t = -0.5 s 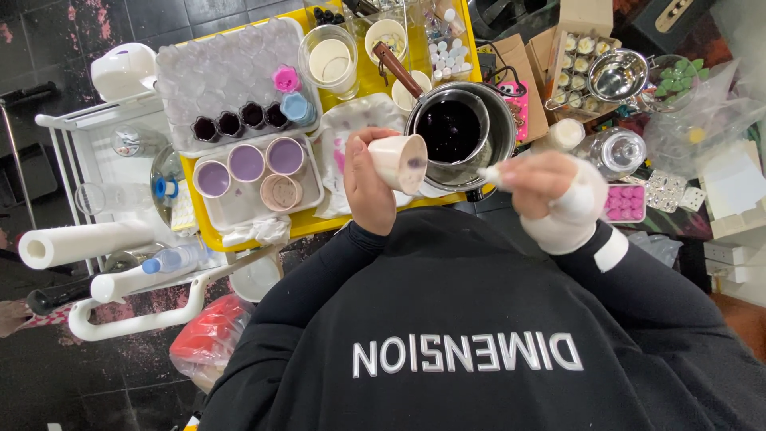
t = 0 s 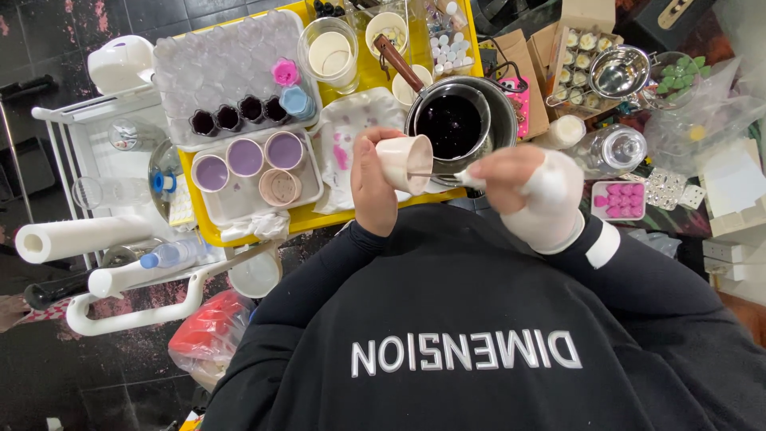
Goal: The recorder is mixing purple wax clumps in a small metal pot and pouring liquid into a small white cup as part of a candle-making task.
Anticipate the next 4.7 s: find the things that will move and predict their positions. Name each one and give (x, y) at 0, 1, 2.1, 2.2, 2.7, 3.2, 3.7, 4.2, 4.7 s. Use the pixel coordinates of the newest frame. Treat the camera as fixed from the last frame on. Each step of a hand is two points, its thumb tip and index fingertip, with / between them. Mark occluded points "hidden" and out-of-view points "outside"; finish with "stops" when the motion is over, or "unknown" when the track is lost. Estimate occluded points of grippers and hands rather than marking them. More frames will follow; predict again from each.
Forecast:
white paper cup with wax residue: (406, 163) (415, 163) (402, 168) (400, 167) (346, 166) (315, 162) (316, 163) (246, 191) (246, 191)
white-handled metal spatula: (467, 177) (467, 173) (488, 158) (517, 137) (634, 128) (647, 116) (648, 111) (573, 94) (513, 118)
left hand: (362, 142)/(394, 135) (385, 143)/(404, 142) (353, 147)/(395, 144) (351, 150)/(392, 146) (370, 190)/(345, 149) (340, 174)/(297, 166) (339, 186)/(288, 166) (329, 183)/(296, 170) (365, 175)/(354, 162)
right hand: (492, 174)/(480, 172) (482, 177)/(477, 173) (536, 136)/(524, 146) (574, 108)/(568, 115) (708, 118)/(705, 117) (721, 121)/(708, 111) (717, 116)/(709, 105) (588, 83)/(595, 76) (522, 122)/(525, 108)

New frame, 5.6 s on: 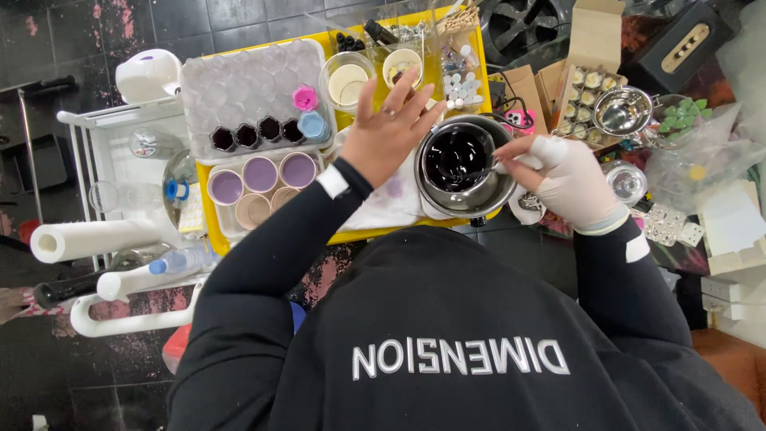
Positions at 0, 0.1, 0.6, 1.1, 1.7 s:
white-handled metal spatula: (498, 166) (507, 156) (520, 155) (496, 177) (512, 154)
left hand: (414, 124)/(438, 102) (416, 113)/(440, 94) (402, 131)/(400, 128) (404, 183)/(395, 170) (411, 186)/(404, 183)
right hand: (506, 167)/(501, 156) (515, 156)/(512, 144) (530, 156)/(528, 144) (498, 187)/(498, 169) (521, 159)/(523, 145)

